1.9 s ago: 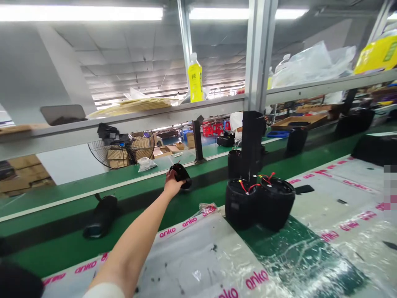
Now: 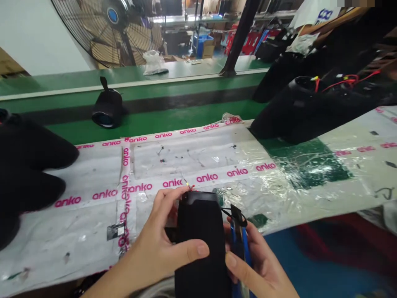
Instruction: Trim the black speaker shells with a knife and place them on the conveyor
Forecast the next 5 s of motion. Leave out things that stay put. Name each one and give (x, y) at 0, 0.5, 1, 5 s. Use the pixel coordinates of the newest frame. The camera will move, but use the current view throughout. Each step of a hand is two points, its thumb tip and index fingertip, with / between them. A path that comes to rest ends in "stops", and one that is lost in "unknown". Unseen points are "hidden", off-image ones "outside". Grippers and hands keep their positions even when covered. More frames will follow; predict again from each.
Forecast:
black speaker shell: (200, 244) (220, 235) (187, 250) (193, 267)
blue utility knife: (239, 248) (234, 252) (226, 256) (252, 260)
left hand: (206, 242)/(189, 190) (234, 241)/(208, 195) (199, 261)/(188, 211) (201, 248)/(209, 211)

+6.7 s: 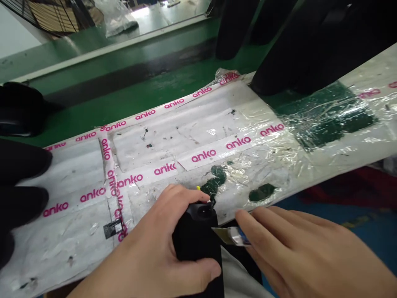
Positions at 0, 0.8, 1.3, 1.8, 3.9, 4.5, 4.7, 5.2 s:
black speaker shell: (198, 247) (197, 239) (196, 239) (195, 236) (194, 241) (196, 237) stops
blue utility knife: (241, 238) (225, 236) (222, 234) (221, 231) (238, 237) (221, 225) (219, 223) (220, 219)
left hand: (210, 258)/(213, 201) (213, 271)/(208, 220) (214, 272)/(204, 225) (216, 273)/(203, 223) (214, 257)/(197, 221) (219, 264)/(202, 219) (217, 262)/(203, 214) (218, 253)/(207, 220)
right hand: (266, 234)/(240, 222) (249, 229)/(221, 217) (253, 232)/(222, 219) (255, 236)/(224, 218) (273, 242)/(240, 221) (252, 233)/(226, 217) (251, 238)/(224, 219) (257, 238)/(228, 227)

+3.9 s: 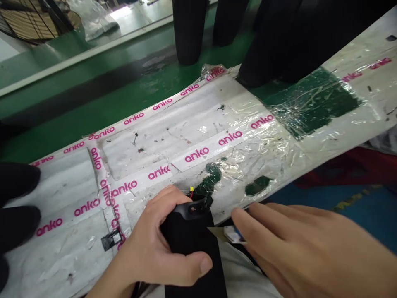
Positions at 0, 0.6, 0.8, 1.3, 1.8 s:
black speaker shell: (191, 246) (193, 242) (192, 238) (195, 239) (189, 241)
blue utility knife: (236, 235) (217, 225) (216, 223) (216, 219) (247, 231)
left hand: (212, 260)/(193, 224) (217, 267)/(198, 222) (215, 266)/(198, 217) (216, 256)/(203, 222) (212, 242)/(195, 199)
right hand: (270, 236)/(236, 219) (249, 229)/(222, 217) (249, 234)/(220, 219) (254, 234)/(224, 227) (224, 241)/(214, 209)

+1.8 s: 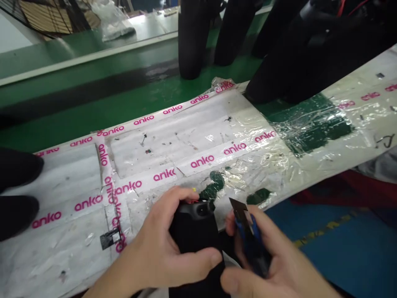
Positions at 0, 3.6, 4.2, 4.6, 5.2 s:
black speaker shell: (195, 244) (210, 266) (208, 251) (210, 247) (212, 252)
blue utility knife: (251, 238) (255, 267) (241, 249) (241, 249) (259, 247)
left hand: (216, 247)/(202, 203) (240, 285)/(220, 234) (226, 272)/(219, 228) (216, 264)/(226, 229) (222, 246)/(217, 228)
right hand: (226, 248)/(219, 215) (252, 270)/(235, 243) (268, 245)/(234, 226) (266, 246)/(238, 229) (293, 258)/(258, 241)

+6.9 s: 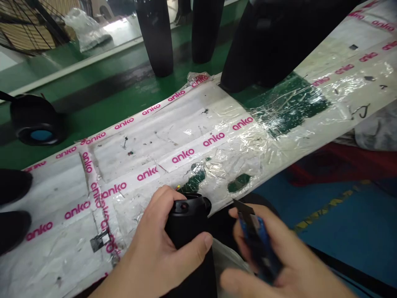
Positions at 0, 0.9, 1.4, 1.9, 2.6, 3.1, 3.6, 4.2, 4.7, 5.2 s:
black speaker shell: (189, 238) (180, 251) (184, 245) (183, 242) (181, 239) (179, 237) stops
blue utility knife: (219, 224) (220, 225) (209, 240) (208, 234) (211, 230) (207, 227) (206, 227) (206, 228) (205, 230) (203, 226)
left hand: (203, 225)/(191, 215) (189, 249)/(175, 230) (197, 247)/(190, 228) (196, 247)/(187, 224) (192, 248)/(182, 221) (191, 246)/(178, 222) (191, 249)/(178, 223) (190, 248)/(178, 221) (188, 247)/(178, 221) (188, 250)/(175, 220)

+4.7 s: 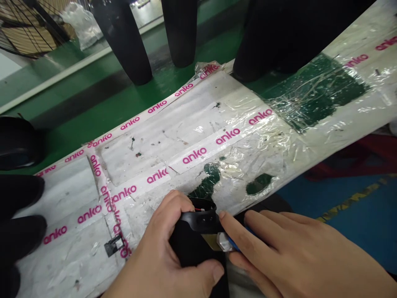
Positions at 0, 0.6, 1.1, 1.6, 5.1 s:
black speaker shell: (197, 248) (196, 249) (202, 252) (200, 259) (192, 252)
blue utility knife: (228, 243) (226, 237) (230, 225) (298, 236) hidden
left hand: (210, 260)/(196, 232) (209, 264)/(193, 230) (212, 250)/(201, 229) (212, 243)/(195, 224) (214, 251)/(180, 201)
right hand: (237, 248)/(218, 217) (235, 236)/(222, 217) (229, 227)/(233, 230) (262, 262)/(260, 213) unknown

